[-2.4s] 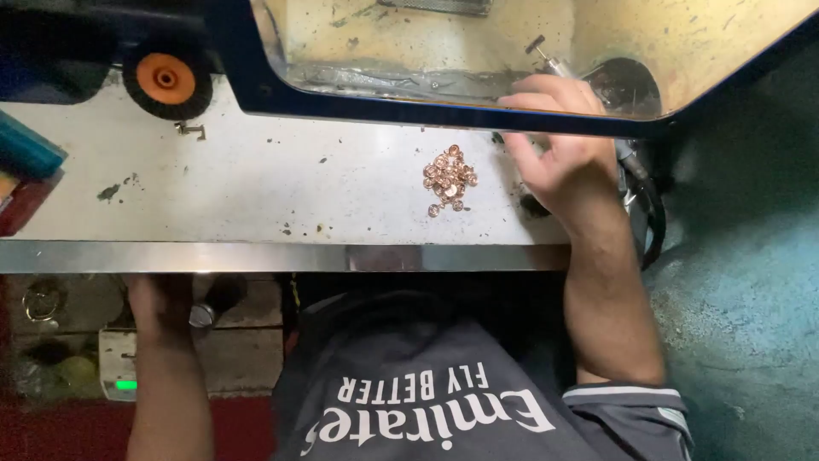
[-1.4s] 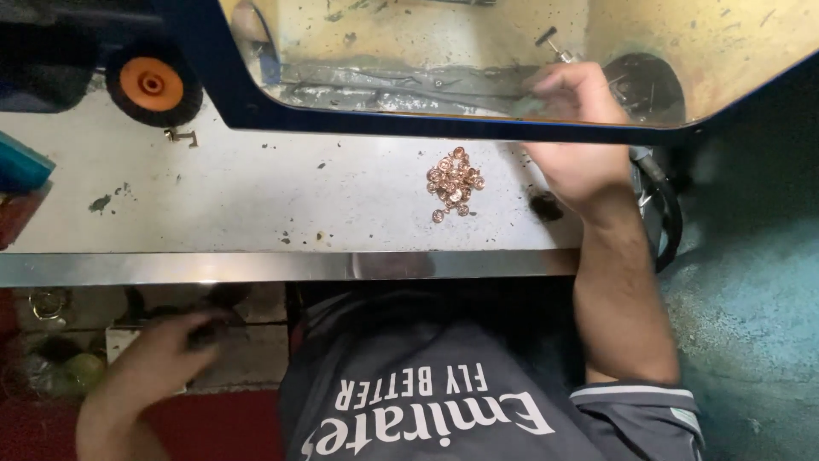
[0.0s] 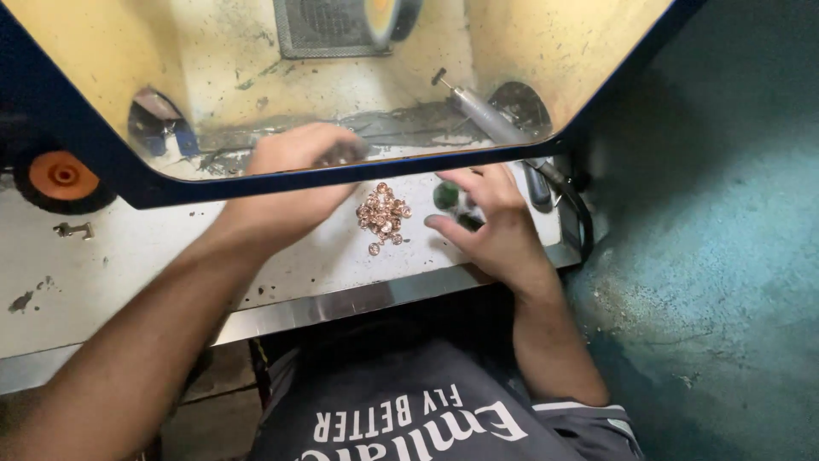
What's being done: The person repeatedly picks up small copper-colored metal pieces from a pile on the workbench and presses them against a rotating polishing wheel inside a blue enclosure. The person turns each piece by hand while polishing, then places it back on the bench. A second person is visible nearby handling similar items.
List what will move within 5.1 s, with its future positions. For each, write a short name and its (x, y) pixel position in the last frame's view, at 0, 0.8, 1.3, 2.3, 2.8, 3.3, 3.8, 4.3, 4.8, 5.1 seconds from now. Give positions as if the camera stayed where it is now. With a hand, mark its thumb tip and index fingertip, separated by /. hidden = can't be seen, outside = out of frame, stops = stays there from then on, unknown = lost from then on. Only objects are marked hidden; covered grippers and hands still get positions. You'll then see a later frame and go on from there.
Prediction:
left hand: (363, 168)/(365, 157) (389, 157)/(388, 150) (398, 157)/(398, 144) (369, 72)/(374, 46) (359, 46)/(366, 36) (357, 47)/(365, 42) (363, 61)/(368, 52) (357, 57)/(365, 52) (359, 57)/(367, 46) (363, 53)/(368, 45)
right hand: (429, 218)/(436, 175) (506, 142)/(506, 131) (418, 190)/(425, 188) (383, 66)/(384, 70) (382, 50)/(380, 52) (381, 57)/(391, 69) (382, 75)/(390, 77) (365, 76)/(374, 64) (374, 74)/(376, 70) (388, 59)/(380, 60)

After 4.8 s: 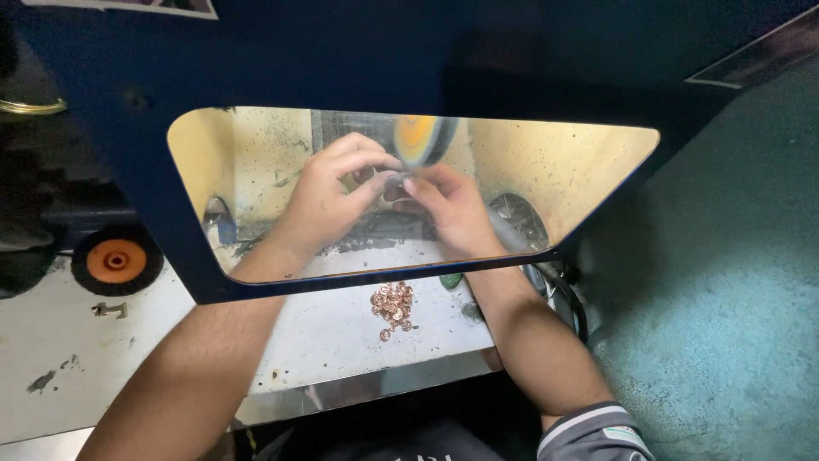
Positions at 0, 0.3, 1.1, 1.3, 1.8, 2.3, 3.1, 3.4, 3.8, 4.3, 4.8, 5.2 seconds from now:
right hand: (400, 183)/(400, 178) (411, 170)/(404, 171) (407, 172)/(405, 180) (401, 195)/(399, 192) (404, 196)/(398, 188) (412, 181)/(401, 192) (404, 194)/(401, 189) (404, 189)/(399, 184) (411, 173)/(403, 175) (404, 190)/(399, 183) (410, 174)/(404, 175) (414, 175)/(408, 179)

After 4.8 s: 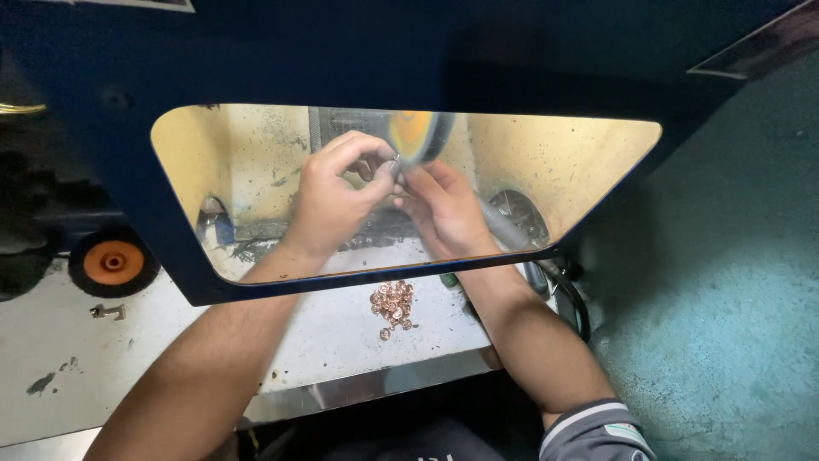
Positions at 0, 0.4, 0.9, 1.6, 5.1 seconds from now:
small metal ring: (398, 163) (403, 172) (403, 171) (415, 164) (413, 171)
left hand: (391, 167)/(393, 159) (398, 172)/(398, 165) (394, 169)/(394, 162) (284, 371)/(288, 339) unknown

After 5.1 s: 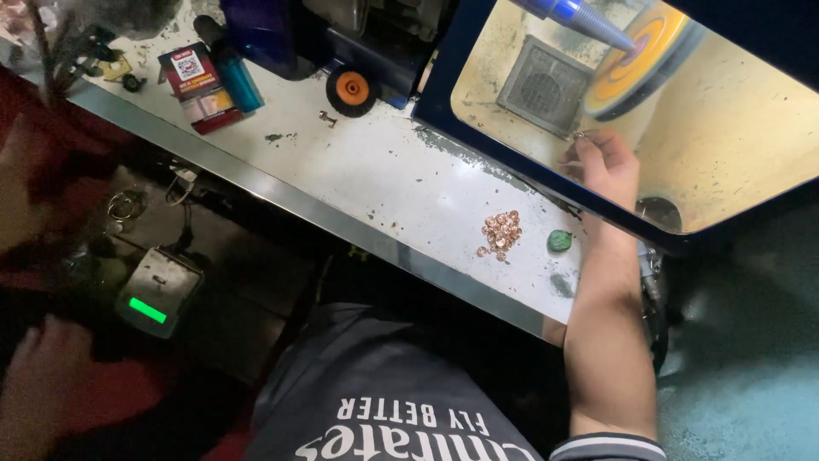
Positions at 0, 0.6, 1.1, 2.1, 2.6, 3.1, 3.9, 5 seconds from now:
small metal ring: (580, 137) (579, 132) (586, 137) (595, 136) (610, 168) (620, 228) (605, 255) (603, 255)
right hand: (581, 141)/(579, 143) (579, 139)/(574, 138) (584, 144)/(580, 142) (597, 140)/(588, 137) (615, 171)/(612, 163) (617, 240)/(619, 227) (607, 260)/(606, 250) (605, 261)/(604, 254)

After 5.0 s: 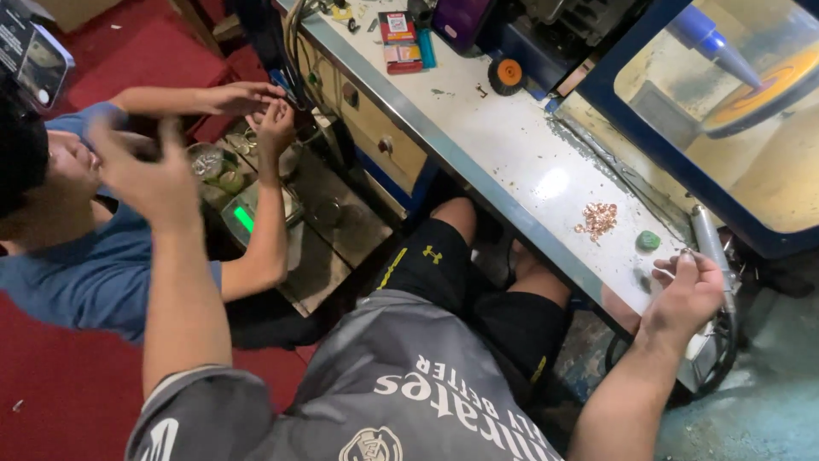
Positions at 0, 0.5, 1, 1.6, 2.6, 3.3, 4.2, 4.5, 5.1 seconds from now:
small metal ring: (687, 254) (684, 253) (683, 251) (684, 252) (682, 250) hidden (665, 179) (665, 172) (680, 159)
left hand: (168, 120)/(127, 115) (60, 98)/(18, 87) (46, 90)/(34, 115) (45, 91)/(19, 100) (50, 91)/(36, 112) (573, 270)/(567, 261) (654, 174)/(668, 170) (663, 161)/(677, 158) (684, 149)/(691, 145)
right hand: (688, 258)/(687, 254) (686, 257)/(686, 253) (684, 256)/(685, 251) (684, 257)/(685, 253) (684, 254)/(685, 252) (686, 263)/(691, 257) (658, 187)/(655, 188) (657, 184)/(652, 182) (673, 173)/(672, 174)

